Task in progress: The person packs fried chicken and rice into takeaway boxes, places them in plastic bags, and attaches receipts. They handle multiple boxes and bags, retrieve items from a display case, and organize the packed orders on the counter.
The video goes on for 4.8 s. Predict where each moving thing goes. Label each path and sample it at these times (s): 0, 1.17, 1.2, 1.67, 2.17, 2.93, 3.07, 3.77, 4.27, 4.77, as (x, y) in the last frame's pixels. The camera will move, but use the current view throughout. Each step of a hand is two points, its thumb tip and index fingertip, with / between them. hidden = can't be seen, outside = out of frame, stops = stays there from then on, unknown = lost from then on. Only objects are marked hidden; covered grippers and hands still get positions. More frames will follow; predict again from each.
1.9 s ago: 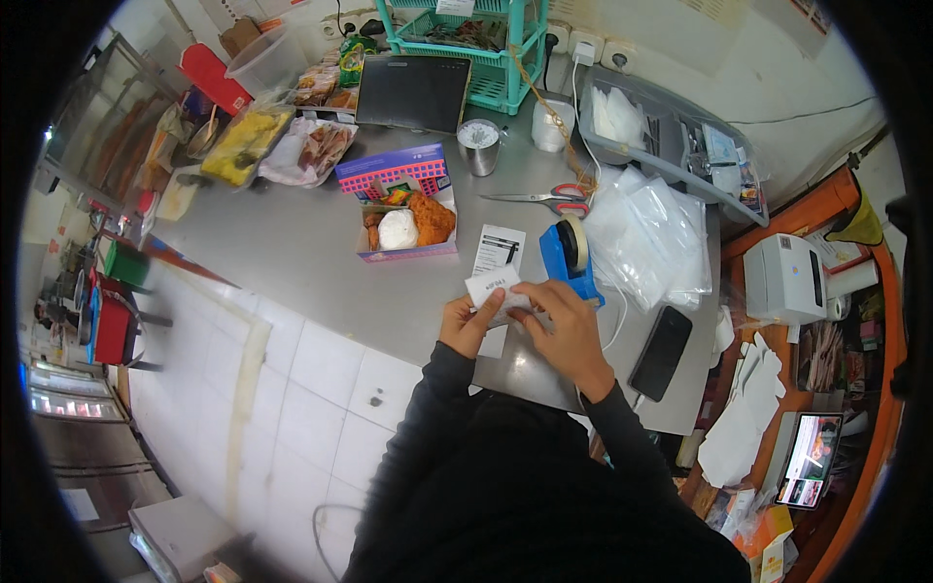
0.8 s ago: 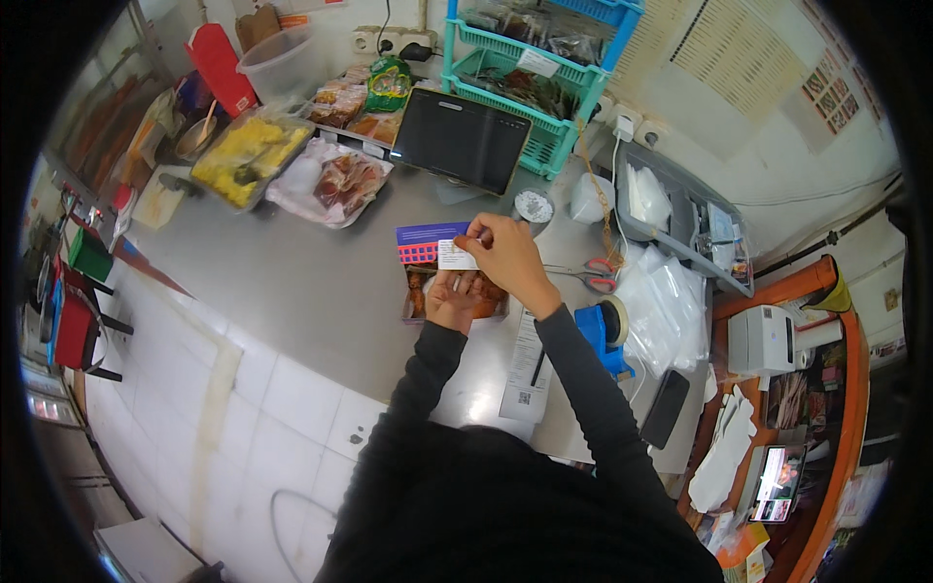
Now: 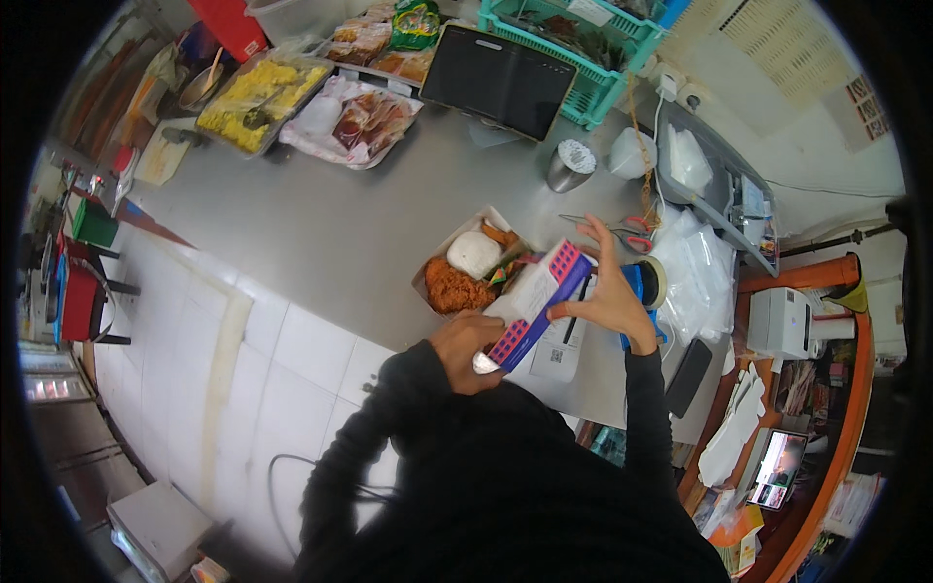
printed takeaway box with chicken and rice: (499, 284) (462, 298) (462, 301) (468, 302) (482, 300) (454, 295) (464, 291) (528, 307) stops
clear plastic carrier bag: (695, 274) (695, 274) (695, 274) (695, 274) (695, 274) (695, 274) (690, 272) (699, 349) (645, 386) (621, 410)
left hand: (505, 379)/(510, 343) (418, 248)/(404, 263) (418, 250)/(404, 266) (424, 264)/(419, 263) (429, 271)/(436, 266) (402, 277)/(400, 279) (427, 297)/(406, 297) (619, 369)/(615, 325) (535, 395)/(537, 347) (612, 421)/(597, 432)
right hand: (549, 315)/(570, 245) (505, 249)/(508, 261) (507, 252)/(509, 261) (526, 275)/(528, 259) (534, 291)/(539, 261) (677, 286)/(677, 283) (670, 293)/(673, 289) (755, 324)/(747, 302) (710, 320)/(696, 325) (632, 411)/(619, 403)

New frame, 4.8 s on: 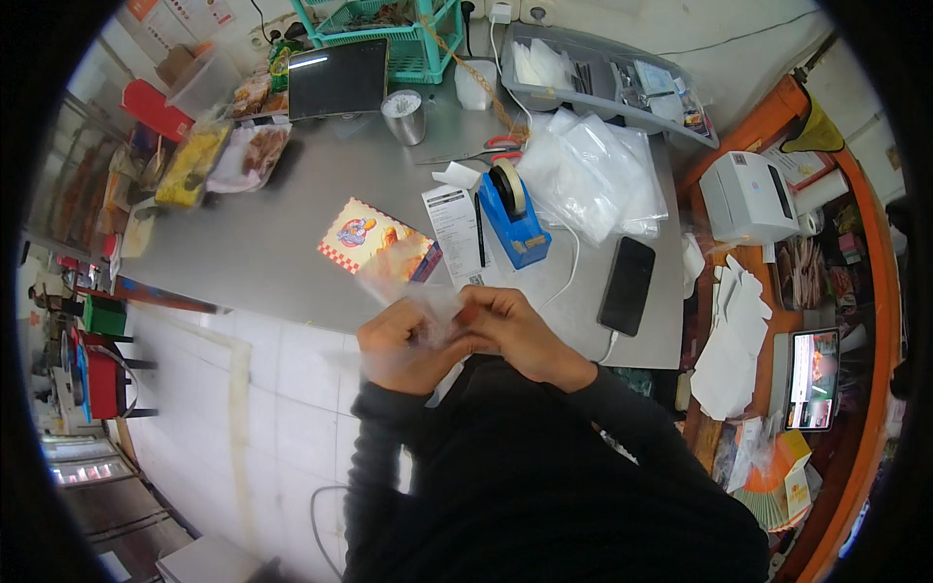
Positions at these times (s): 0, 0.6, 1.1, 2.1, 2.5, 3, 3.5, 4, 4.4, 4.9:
printed takeaway box with chicken and rice: (379, 245) (379, 245) (379, 245) (385, 229) (388, 281) (412, 301) stops
clear plastic carrier bag: (426, 303) (448, 346) (382, 330) (363, 314) (373, 280) (391, 279) (407, 288) (406, 290) (397, 301) (381, 310)
small clear plastic packet: hidden hidden hidden hidden hidden hidden (547, 64) (553, 56) (543, 21) (388, 279)
left hand: (455, 330)/(423, 340) (423, 373)/(428, 305) (336, 349)/(318, 300) (369, 336)/(342, 283) (332, 323)/(313, 242) (313, 328)/(327, 246) (326, 363)/(344, 300) (336, 360)/(348, 309) (337, 371)/(330, 313) (317, 368)/(323, 283)
right hand: (464, 310)/(444, 303) (440, 413)/(443, 373) (486, 325)/(463, 311) (378, 238)/(383, 143) (401, 313)/(345, 289) (393, 337)/(359, 320) (545, 45)/(549, 45) (566, 41)/(567, 40) outside (363, 311)/(375, 288)

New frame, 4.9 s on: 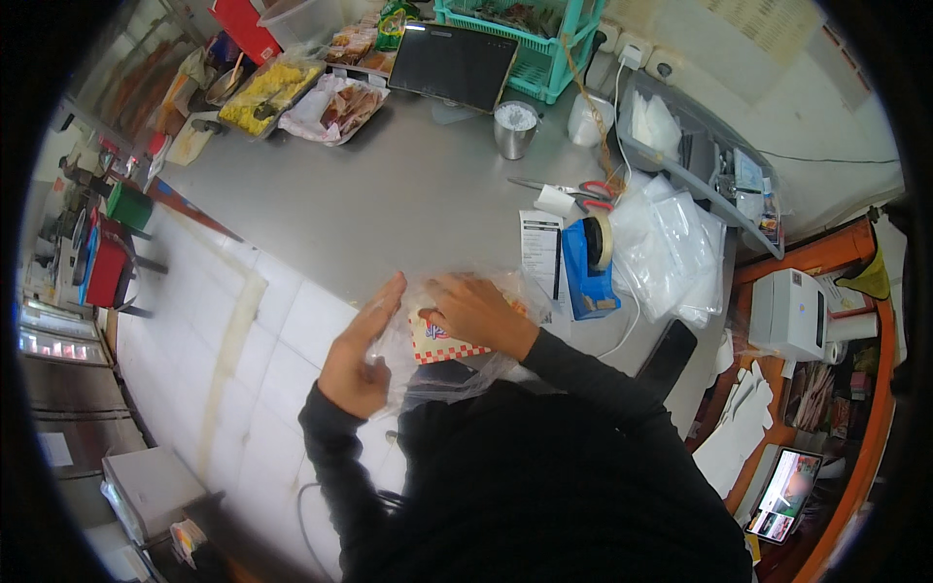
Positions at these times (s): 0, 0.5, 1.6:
printed takeaway box with chicken and rice: (464, 326) (446, 364) (426, 353)
clear plastic carrier bag: (456, 335) (435, 357) (398, 364)
long printed receipt: (542, 270) (542, 270) (420, 204)
left hand: (363, 366)/(402, 288) (342, 375)/(386, 297) (325, 395)/(280, 320)
right hand: (421, 316)/(438, 295) (386, 332)/(430, 326) (478, 354)/(455, 338)

